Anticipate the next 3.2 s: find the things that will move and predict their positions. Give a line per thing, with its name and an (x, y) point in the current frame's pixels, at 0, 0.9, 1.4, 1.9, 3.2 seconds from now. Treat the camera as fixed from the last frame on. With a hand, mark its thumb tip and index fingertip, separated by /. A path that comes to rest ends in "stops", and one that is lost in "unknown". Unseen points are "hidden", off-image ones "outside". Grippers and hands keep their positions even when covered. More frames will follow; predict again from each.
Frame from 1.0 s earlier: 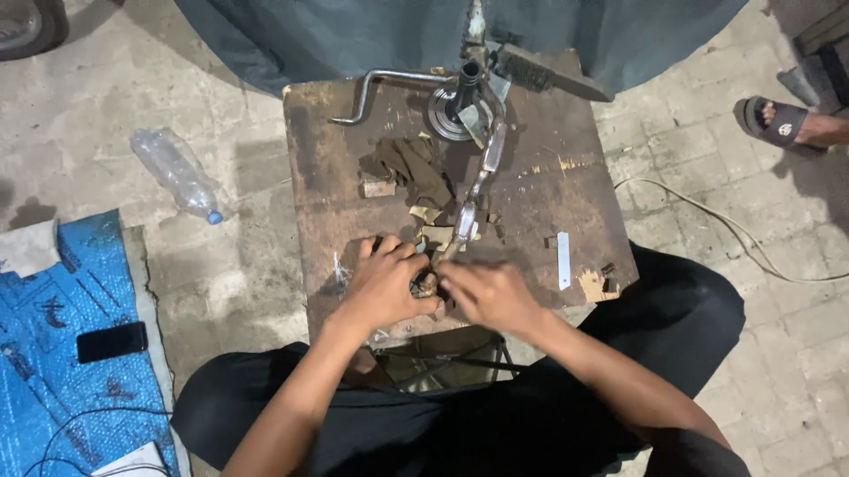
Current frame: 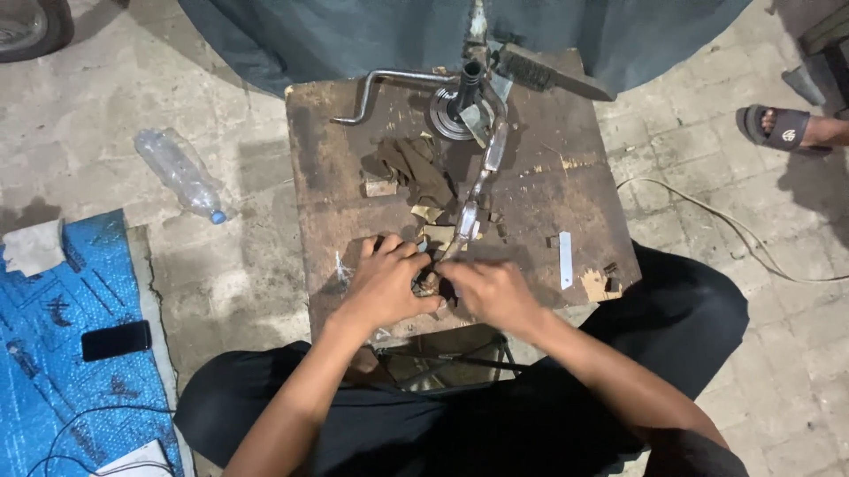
small piece of sandpaper: (442, 274) (440, 270) (452, 253) (443, 272) (452, 258)
right hand: (453, 271)/(438, 269) (450, 274)/(440, 271) (462, 258)/(451, 252) (448, 272)/(438, 269) (470, 257)/(445, 260)

